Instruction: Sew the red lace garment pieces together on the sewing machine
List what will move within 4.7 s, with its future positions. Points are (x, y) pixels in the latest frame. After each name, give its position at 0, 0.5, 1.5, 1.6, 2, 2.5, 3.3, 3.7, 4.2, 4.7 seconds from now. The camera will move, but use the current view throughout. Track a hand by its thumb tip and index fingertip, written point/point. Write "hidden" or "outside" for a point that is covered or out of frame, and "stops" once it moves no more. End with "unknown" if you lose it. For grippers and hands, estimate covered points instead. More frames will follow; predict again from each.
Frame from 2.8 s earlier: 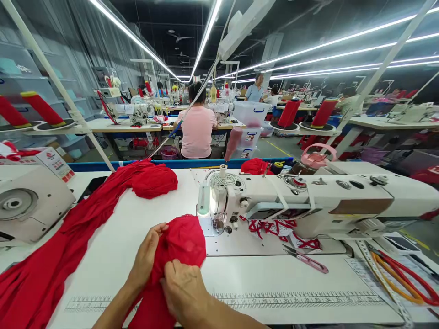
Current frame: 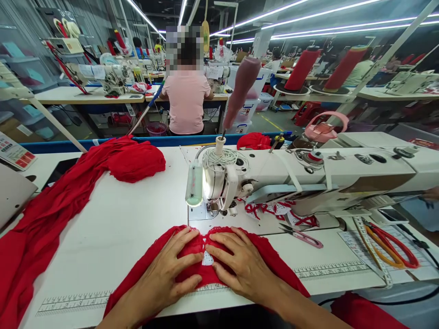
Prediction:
left hand: (195, 273)/(203, 259) (193, 270)/(202, 259) (191, 270)/(200, 251) (191, 270)/(200, 253) (191, 270)/(200, 248) (196, 270)/(207, 251) (212, 299)/(213, 268) (196, 269)/(197, 246) (193, 286)/(194, 239) (188, 272)/(194, 239)
right hand: (217, 260)/(206, 251) (216, 260)/(207, 251) (216, 259)/(209, 243) (217, 260)/(210, 243) (217, 260)/(207, 237) (215, 245)/(206, 232) (212, 235)/(207, 241) (213, 267)/(208, 241) (215, 276)/(209, 237) (214, 280)/(208, 236)

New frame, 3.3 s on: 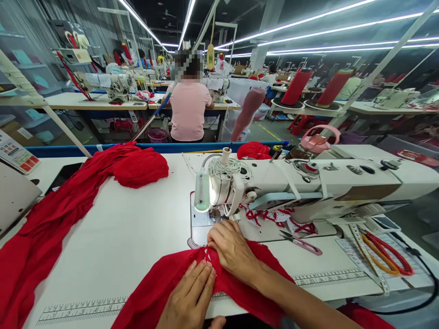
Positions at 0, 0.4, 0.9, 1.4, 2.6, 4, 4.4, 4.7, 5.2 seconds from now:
red lace bra-shaped garment: (207, 265) (208, 273) (208, 266) (208, 265) (211, 274) (259, 296) (263, 301) (274, 271) (263, 285)
left hand: (217, 305)/(217, 274) (200, 275)/(201, 252) (196, 294)/(198, 245) (191, 279)/(197, 245) (181, 311)/(194, 288) unknown
right hand: (216, 240)/(211, 247) (217, 273)/(211, 247) (218, 283)/(212, 243) (218, 287)/(211, 242) (253, 308)/(246, 275) (370, 307)/(354, 301) (388, 310)/(360, 298) unknown

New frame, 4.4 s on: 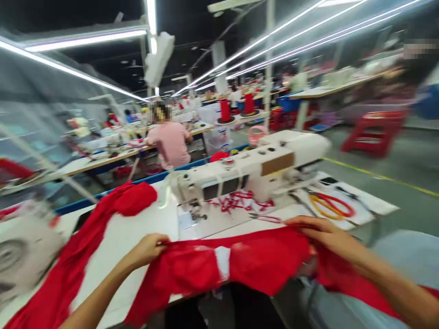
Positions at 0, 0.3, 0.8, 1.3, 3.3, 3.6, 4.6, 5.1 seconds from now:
red lace bra-shaped garment: (222, 262) (241, 241) (223, 242) (185, 291) (160, 243) (166, 231) stops
left hand: (175, 246)/(169, 250) (169, 257)/(168, 259) (157, 264)/(152, 273) (134, 318)/(146, 314) (189, 255)/(181, 226) (193, 239)/(187, 215) (186, 239)/(188, 227) (184, 237)/(191, 224)

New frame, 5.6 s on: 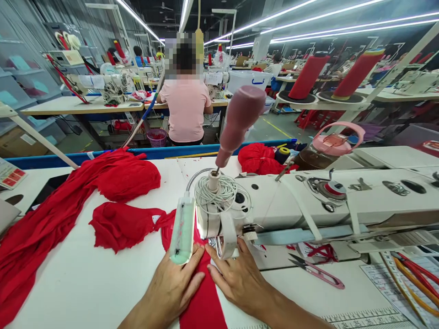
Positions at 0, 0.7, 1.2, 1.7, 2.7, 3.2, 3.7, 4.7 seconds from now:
red lace bra-shaped garment: (165, 228) (163, 225) (162, 224) (161, 219) (157, 246) (157, 246) outside outside
left hand: (198, 268)/(205, 249) (194, 257)/(207, 243) unknown
right hand: (210, 265)/(203, 248) (208, 280)/(202, 263) (208, 280)/(203, 259) (207, 281)/(203, 257) (214, 277)/(206, 277) (222, 319)/(213, 320) outside unknown

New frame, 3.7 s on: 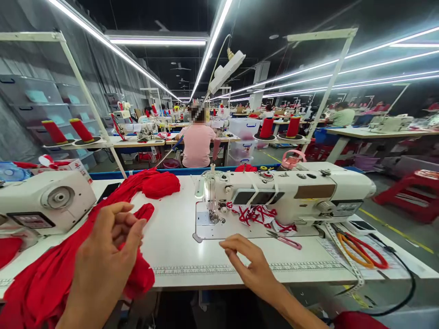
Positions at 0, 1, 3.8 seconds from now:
red lace bra-shaped garment: (139, 260) (182, 303) outside
left hand: (140, 218)/(130, 209) (189, 275)/(196, 273) outside
right hand: (227, 251)/(218, 249) (187, 295)/(182, 244) unknown

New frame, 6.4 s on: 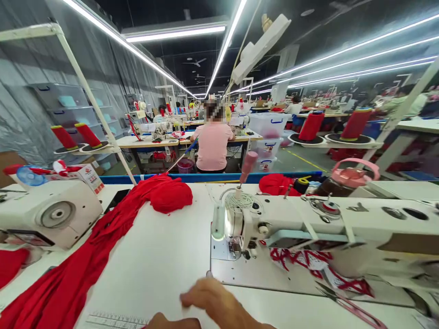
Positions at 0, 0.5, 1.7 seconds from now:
long red fabric band piece: hidden (233, 273) (212, 310)
right hand: outside/(182, 300) (329, 285)/(313, 280) (251, 320)/(241, 298)

